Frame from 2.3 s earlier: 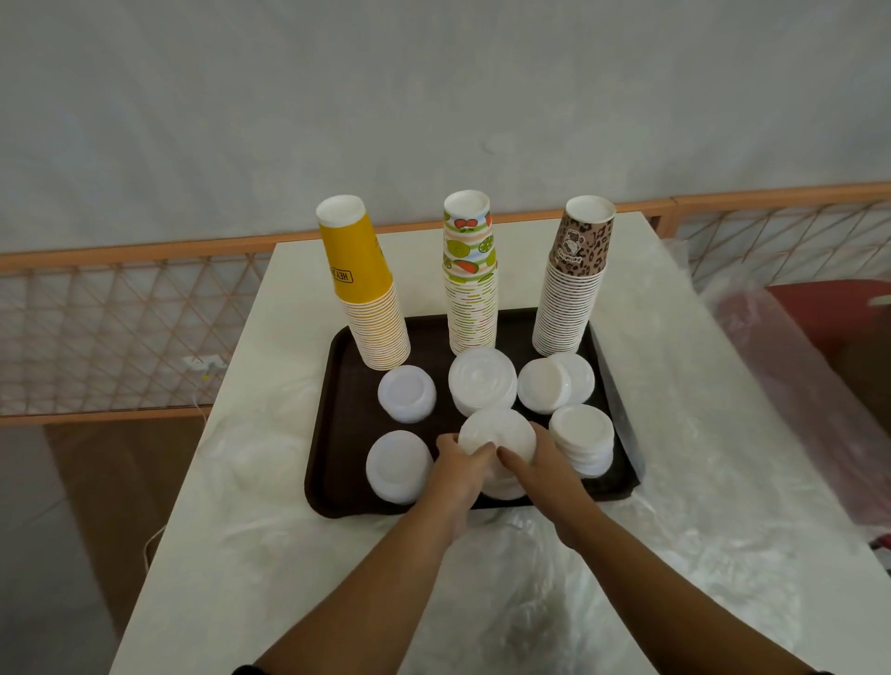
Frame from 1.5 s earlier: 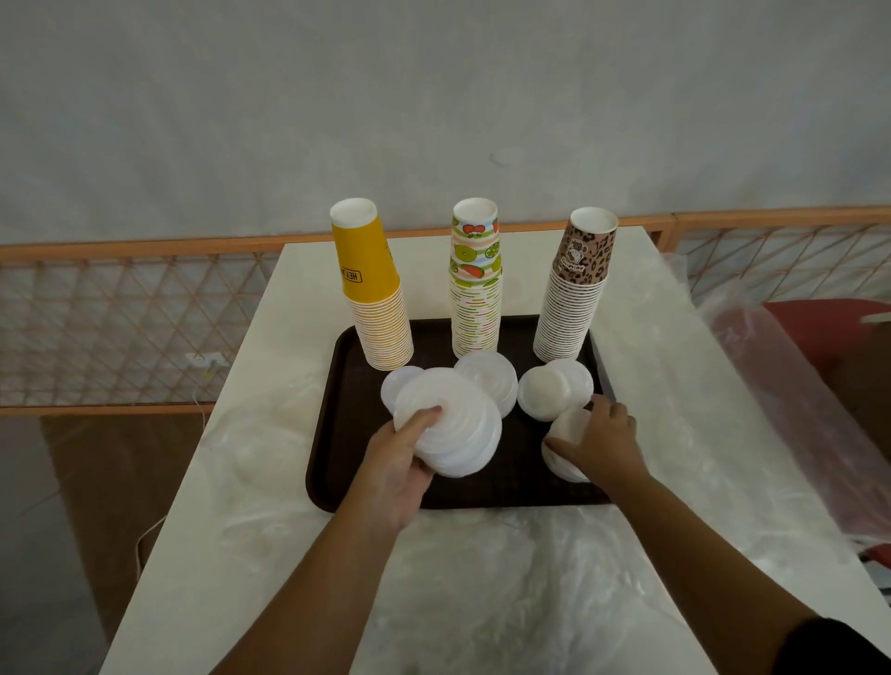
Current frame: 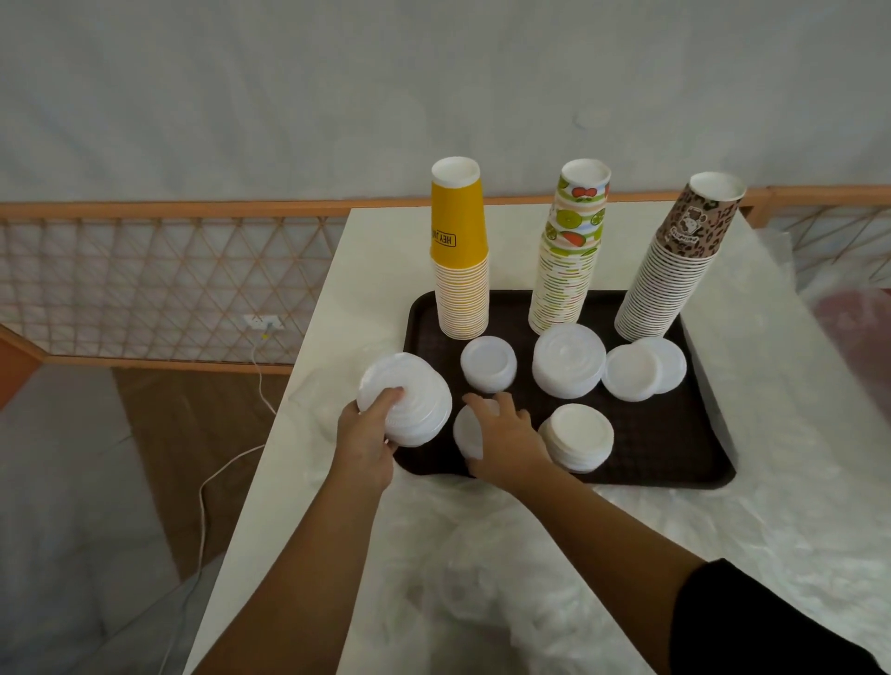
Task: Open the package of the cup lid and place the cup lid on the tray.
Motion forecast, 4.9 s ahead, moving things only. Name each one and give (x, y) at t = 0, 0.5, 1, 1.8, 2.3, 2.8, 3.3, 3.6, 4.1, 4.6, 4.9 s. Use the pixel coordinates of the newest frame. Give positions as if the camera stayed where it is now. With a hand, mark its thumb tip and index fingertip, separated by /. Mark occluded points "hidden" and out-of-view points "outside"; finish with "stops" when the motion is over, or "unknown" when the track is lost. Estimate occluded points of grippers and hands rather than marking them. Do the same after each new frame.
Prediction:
stack of large white lids: (405, 399) (420, 408) (452, 417) (463, 424) (476, 397) stops
stack of translucent lids: (475, 431) (483, 425) (616, 392) (676, 435) (693, 406) stops
stack of large white lids: (568, 359) (568, 359) (568, 359) (568, 359) (568, 359) (567, 361) (566, 329) (550, 326) (543, 337) (535, 332) (529, 332)
left hand: (402, 388)/(384, 380) (416, 398)/(396, 396) (449, 404)/(424, 399) (453, 411)/(420, 397) (559, 351)/(533, 341) (560, 357)/(535, 364) (565, 322)/(533, 331) (549, 320)/(519, 321) (542, 330)/(510, 331) (534, 327)/(500, 327) (529, 327)/(495, 327)
right hand: (465, 463)/(464, 394) (478, 462)/(472, 394) (582, 422)/(607, 348) (634, 462)/(664, 393) (580, 345)/(597, 315) (557, 348)/(571, 334) (597, 293)/(585, 286) (592, 385)/(640, 327) (609, 376)/(623, 326) (610, 362)/(649, 327) (620, 358)/(617, 331)

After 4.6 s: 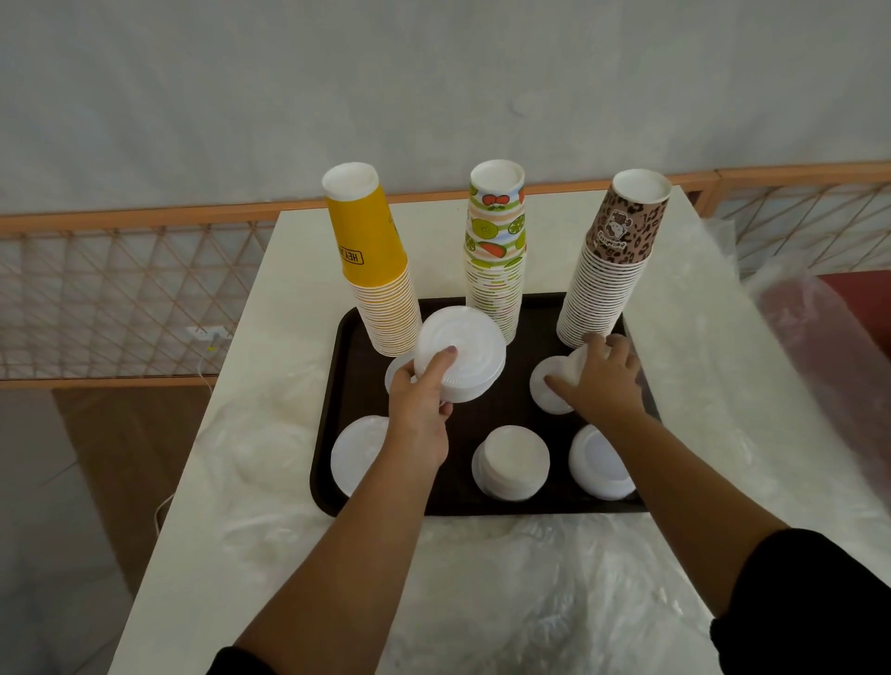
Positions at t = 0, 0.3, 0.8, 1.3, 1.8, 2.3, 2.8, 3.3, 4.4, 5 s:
stack of large white lids: (459, 353) (453, 354) (449, 357) (450, 356) (445, 356) (418, 350) (375, 354) (344, 356) (385, 368) (389, 373)
stack of small white lids: (568, 379) (567, 376) (567, 381) (567, 375) (578, 373) (537, 376) (498, 371) (505, 374) stops
stack of small translucent lids: (398, 372) (398, 372) (398, 372) (398, 372) (398, 372) (398, 372) (398, 372) (405, 387) (533, 339) (582, 373)
left hand: (455, 350)/(425, 347) (451, 350)/(420, 347) (447, 353)/(418, 349) (449, 354)/(419, 349) (443, 355)/(414, 351) (414, 347)/(392, 350) (374, 350)/(356, 352) (339, 349)/(322, 354) (386, 363)/(370, 367) (384, 369)/(371, 370)
right hand: (548, 375)/(588, 335) (558, 370)/(555, 340) (527, 400)/(527, 344) (541, 401)/(539, 353) (554, 395)/(568, 342) (524, 401)/(534, 339) (466, 391)/(503, 330) (434, 420)/(390, 360) (524, 375)/(525, 305) (565, 400)/(593, 337)

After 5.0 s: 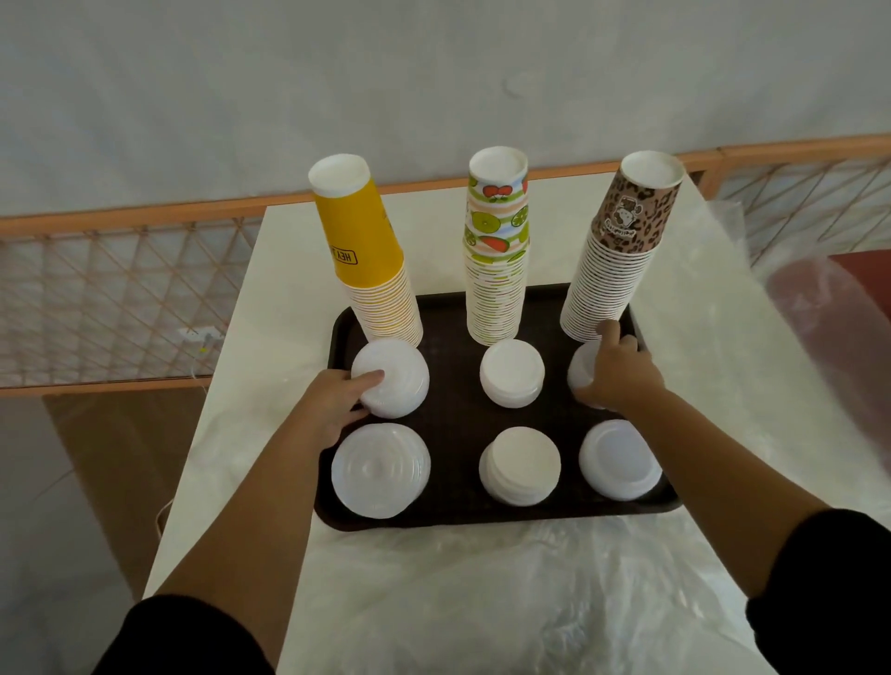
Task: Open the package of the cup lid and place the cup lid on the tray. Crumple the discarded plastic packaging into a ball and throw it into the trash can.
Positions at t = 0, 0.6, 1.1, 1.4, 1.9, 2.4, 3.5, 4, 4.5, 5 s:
narrow clear plastic sleeve: (522, 598) (522, 598) (522, 598) (522, 598) (522, 598) (522, 598) (522, 598) (565, 655) outside outside
left hand: (384, 372)/(370, 373) (319, 390)/(344, 378) (326, 388)/(348, 367) (269, 374)/(307, 357) (475, 377)/(473, 379) (473, 375)/(477, 383) (514, 585)/(517, 546) (607, 586)/(578, 501) (475, 513)/(489, 503) (822, 632)/outside
right hand: (574, 397)/(600, 330) (394, 403)/(431, 355) (401, 389)/(422, 367) (435, 365)/(415, 352) (554, 376)/(559, 358) (538, 373)/(537, 361) (512, 613)/(515, 550) (587, 532)/(578, 517) outside outside

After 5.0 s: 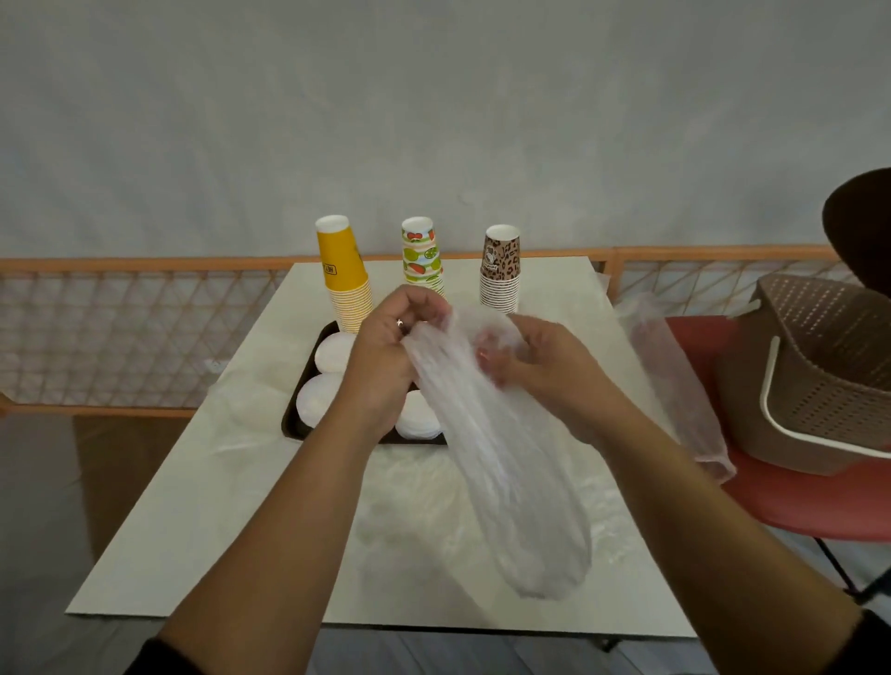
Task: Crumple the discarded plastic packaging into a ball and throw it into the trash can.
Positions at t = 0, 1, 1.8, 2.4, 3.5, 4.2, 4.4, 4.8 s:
narrow clear plastic sleeve: (501, 445) (538, 345) (561, 261) (518, 287) (535, 272) (525, 321) (565, 364) (673, 464)
left hand: (443, 337)/(451, 312) (554, 302)/(537, 277) (553, 317)/(546, 257) (507, 190)/(490, 210) (526, 285)/(521, 233) (518, 317)/(500, 313) (550, 352)/(564, 354) (664, 447)/(665, 415)
right hand: (471, 349)/(471, 343) (506, 230)/(506, 262) (564, 100)/(535, 136) (536, 291)/(521, 269) (529, 243)/(508, 231) (517, 324)/(536, 280) (566, 353)/(569, 327) (684, 456)/(691, 441)

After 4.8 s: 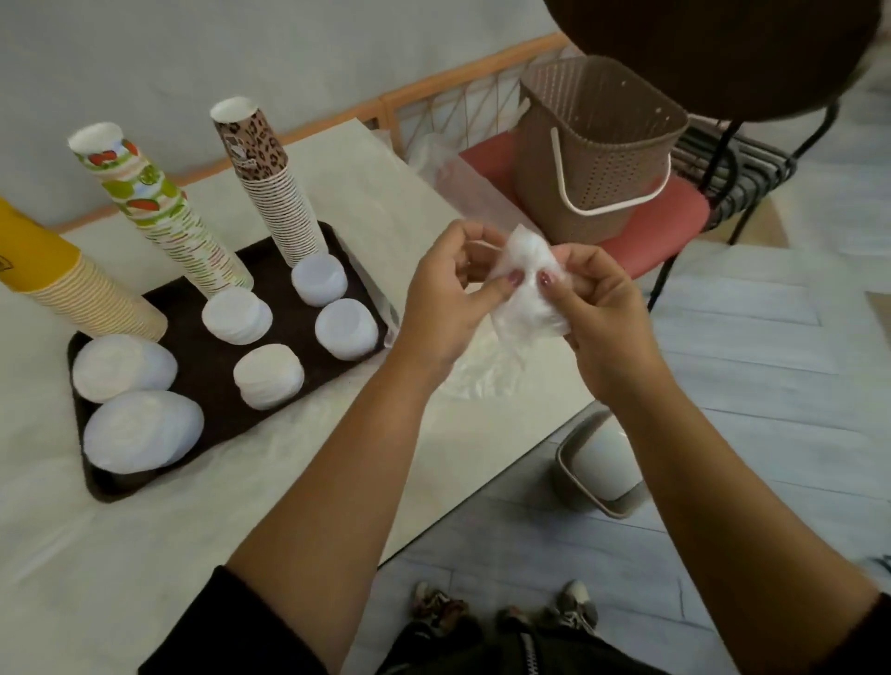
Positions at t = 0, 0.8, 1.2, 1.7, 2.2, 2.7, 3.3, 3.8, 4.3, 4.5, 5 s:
narrow clear plastic sleeve: (526, 287) (652, 459) (613, 471) (597, 467) hidden hidden hidden hidden hidden hidden hidden
wide clear plastic bag: (354, 445) (354, 445) (354, 445) (354, 445) (354, 445) (354, 445) (354, 445) (186, 464) (184, 350) (189, 300) (20, 274)
left hand: (518, 274)/(507, 243) (640, 451)/(641, 439) (606, 469)/(607, 469) (602, 478)/(607, 473) (685, 446)/(676, 416) (533, 388)/(519, 344) (294, 475)/(269, 429) (168, 371)/(176, 372) outside/(10, 255) outside outside
right hand: (542, 272)/(538, 256) (655, 448)/(663, 442) (622, 469)/(620, 462) (602, 482)/(598, 460) (682, 429)/(674, 412) (532, 366)/(518, 348) (348, 451)/(330, 414) (272, 400)/(271, 358) (223, 235)/(199, 249) (248, 167)/(208, 171) (316, 265)/(348, 287)

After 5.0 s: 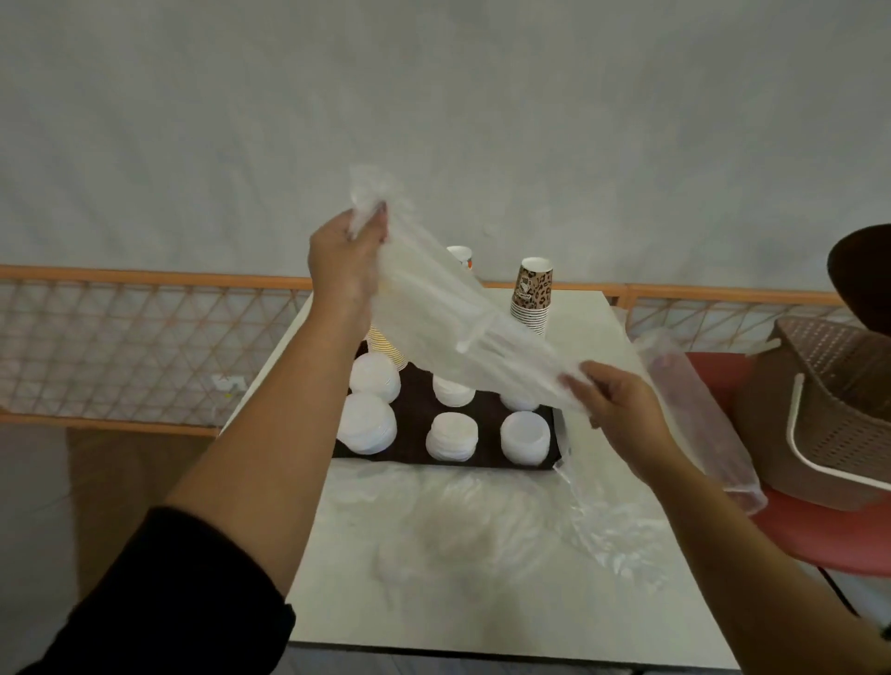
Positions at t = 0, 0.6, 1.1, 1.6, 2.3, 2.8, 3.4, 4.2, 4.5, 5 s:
wide clear plastic bag: (452, 317) (497, 322) (479, 381) (478, 386) (493, 364) (494, 357) (545, 319) (530, 332) (536, 328) (526, 347)
left hand: (389, 204)/(395, 224) (533, 206)/(539, 230) (501, 209)/(509, 244) (489, 327)/(510, 314) (494, 360)/(487, 336) (474, 329)/(492, 318) (496, 331)/(526, 303) (476, 302)/(477, 286) (534, 342)/(526, 297) (510, 351)/(518, 331)
right hand: (560, 380)/(578, 405) (474, 339)/(467, 362) (494, 397)/(484, 311) (496, 354)/(474, 333) (506, 314)/(482, 282) (506, 341)/(500, 333) (551, 330)/(550, 317) (519, 331)/(528, 326) (514, 338)/(509, 324) (510, 334)/(536, 302)

